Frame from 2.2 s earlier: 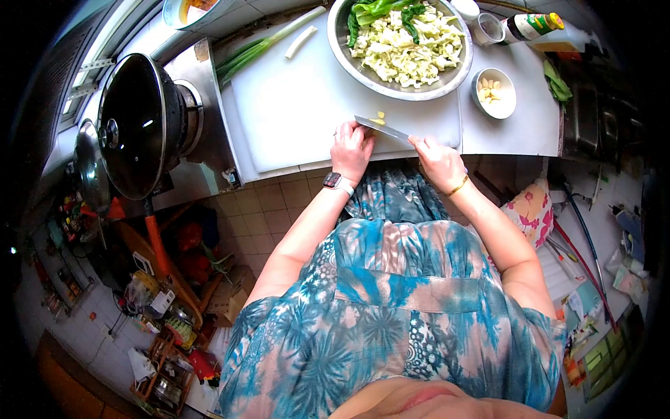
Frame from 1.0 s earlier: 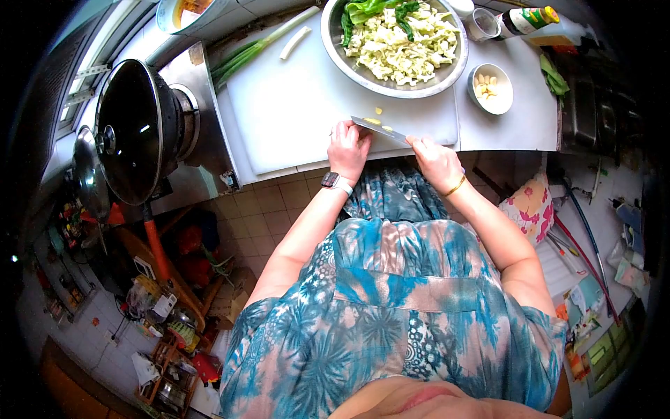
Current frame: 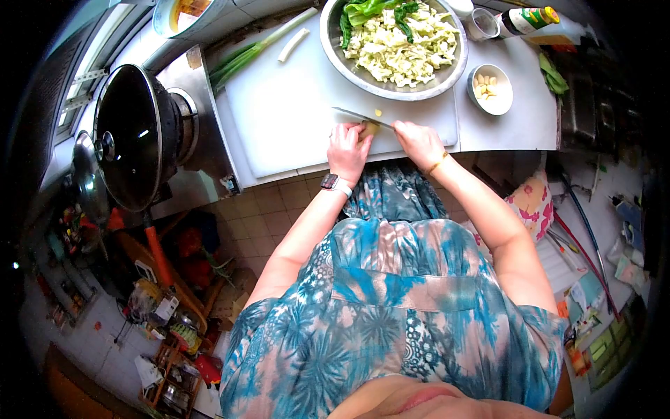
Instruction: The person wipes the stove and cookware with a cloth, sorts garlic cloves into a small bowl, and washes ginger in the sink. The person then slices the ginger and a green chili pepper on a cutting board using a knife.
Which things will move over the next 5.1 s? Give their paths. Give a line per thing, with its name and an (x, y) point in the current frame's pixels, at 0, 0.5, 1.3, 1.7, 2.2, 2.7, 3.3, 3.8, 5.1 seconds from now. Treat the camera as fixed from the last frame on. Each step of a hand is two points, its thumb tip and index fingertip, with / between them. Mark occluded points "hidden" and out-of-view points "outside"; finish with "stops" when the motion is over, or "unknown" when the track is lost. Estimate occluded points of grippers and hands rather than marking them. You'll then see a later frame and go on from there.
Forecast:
steel cleaver: (363, 117) (370, 125) (359, 106) (363, 127) (351, 115) (357, 107) (371, 101) (408, 108) (410, 116)
knobby ginger root: (366, 131) (362, 131) (360, 132) (354, 132) (354, 134) (282, 116) (276, 121) stops
cut yellow ginger pieces: (378, 113) (378, 113) (378, 113) (378, 113) (378, 113) (378, 113) (355, 127) (367, 110) (367, 109)
left hand: (370, 138)/(364, 128) (368, 137)/(360, 129) (367, 138)/(358, 129) (361, 136)/(351, 132) (361, 138)/(351, 132) (274, 102)/(268, 100) (350, 119)/(356, 114) (366, 120)/(365, 116) (359, 112)/(362, 105)
right hand: (402, 133)/(395, 126) (411, 142)/(404, 136) (395, 125)/(390, 119) (404, 142)/(397, 135) (389, 128)/(383, 126) (390, 126)/(388, 121) (391, 128)/(395, 133) (424, 140)/(421, 140) (424, 148)/(424, 152)

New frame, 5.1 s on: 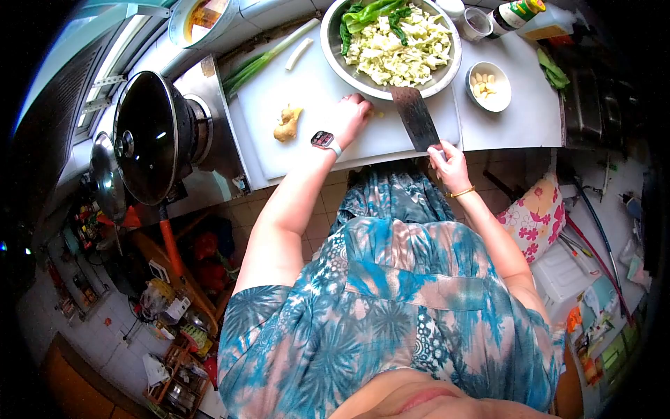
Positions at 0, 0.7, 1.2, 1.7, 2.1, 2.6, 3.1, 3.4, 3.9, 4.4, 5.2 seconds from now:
steel cleaver: (416, 118) (419, 119) (424, 122) (423, 122) (421, 122) (419, 122) (418, 123) (417, 125) (414, 126) (412, 127) (400, 127)
cut yellow ginger pieces: (373, 112) (368, 114) (370, 114) (367, 116) (367, 119) (365, 117) stops
left hand: (367, 115)/(369, 109) (356, 121)/(354, 117) (368, 119)/(369, 113) (365, 120)/(365, 114) (365, 123)/(365, 119) (363, 119)/(363, 116) (376, 118)/(377, 112) (356, 109)/(355, 108) (351, 112)/(349, 107) (360, 122)/(357, 117) (358, 120)/(359, 113)

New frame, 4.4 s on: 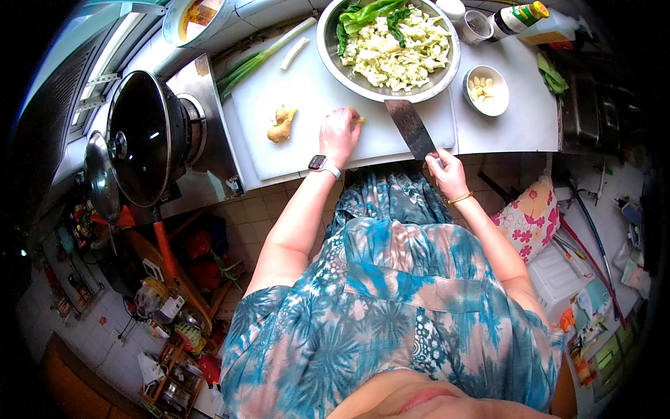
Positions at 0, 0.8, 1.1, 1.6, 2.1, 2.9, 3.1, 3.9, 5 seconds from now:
steel cleaver: (410, 129) (398, 129) (394, 128) (367, 120) (372, 122) (369, 122) stops
right hand: (428, 157)/(429, 162) (426, 155)/(426, 150) (427, 151)/(421, 138) (407, 138)/(395, 128) (411, 138)/(400, 131) (406, 138)/(395, 129) stops

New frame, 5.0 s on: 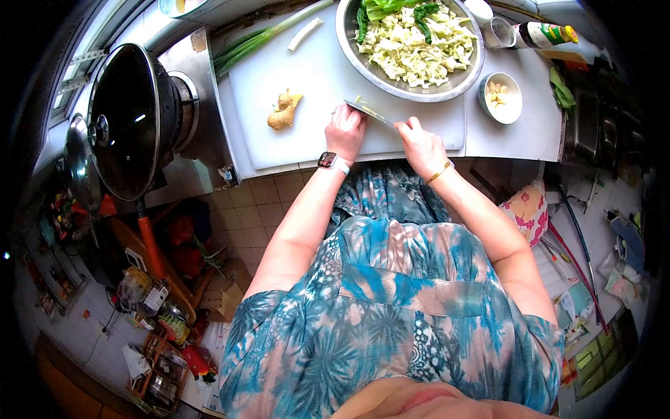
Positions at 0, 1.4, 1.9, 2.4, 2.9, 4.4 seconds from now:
steel cleaver: (371, 113) (369, 108) (368, 112) (370, 113) (361, 102) (362, 109)
right hand: (408, 136)/(400, 127) (403, 128)/(396, 119) (405, 135)/(398, 130) (405, 133)/(398, 126) (397, 123)/(391, 117) (398, 131)/(393, 127)

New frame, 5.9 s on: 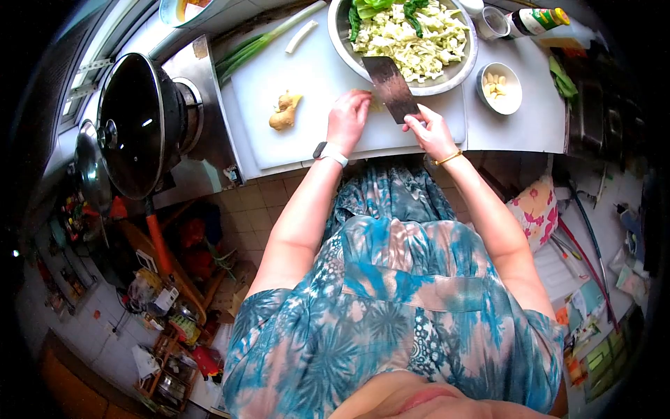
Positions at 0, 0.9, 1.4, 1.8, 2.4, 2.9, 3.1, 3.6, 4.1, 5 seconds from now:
steel cleaver: (392, 89) (396, 93) (407, 100) (404, 108) (387, 111) (381, 114) (393, 111) (384, 113) (384, 118) (372, 114)
cut yellow ginger pieces: (374, 101) (367, 99) (377, 107) (363, 108) (363, 114) (368, 113) (371, 114) (370, 113) (371, 113) (369, 107)
left hand: (365, 99)/(369, 99) (349, 97)/(353, 82) (379, 114)/(380, 98) (369, 113)/(363, 95) (366, 123)/(359, 107) (366, 122)/(364, 108) (366, 119)/(370, 106) (368, 124)/(365, 114) stops
right hand: (405, 118)/(403, 111) (412, 123)/(409, 119) (422, 131)/(421, 128) (423, 135)/(423, 130) (412, 136)/(406, 123) (412, 137)/(408, 127) (419, 135)/(416, 126) (411, 138)/(408, 129) (411, 141)/(408, 134) (402, 134)/(400, 131)

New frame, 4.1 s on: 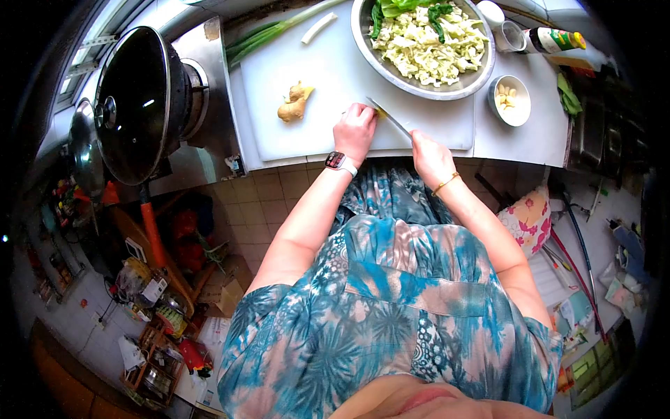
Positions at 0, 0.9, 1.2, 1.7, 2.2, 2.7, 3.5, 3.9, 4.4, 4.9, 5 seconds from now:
steel cleaver: (389, 117) (378, 113) (380, 108) (370, 110) (381, 118) (381, 114) (390, 107) (383, 108) (409, 105) (384, 112) (383, 113)
left hand: (376, 117)/(373, 114) (374, 117)/(371, 115) (372, 118)/(371, 115) (372, 119)/(370, 116) (371, 120)/(368, 119) (366, 122)/(366, 120) (369, 113)/(367, 112) (358, 123)/(354, 121) (395, 116)/(396, 112) (365, 114)/(364, 109) (366, 115)/(364, 110)
right hand: (415, 142)/(412, 135) (407, 135)/(404, 131) (409, 132)/(407, 126) (402, 131)/(400, 128) (411, 140)/(410, 138) (407, 137)/(406, 132) (416, 130)/(416, 123) (414, 125)/(413, 120) (428, 123)/(426, 116) (409, 136)/(408, 130) (408, 137)/(407, 133)

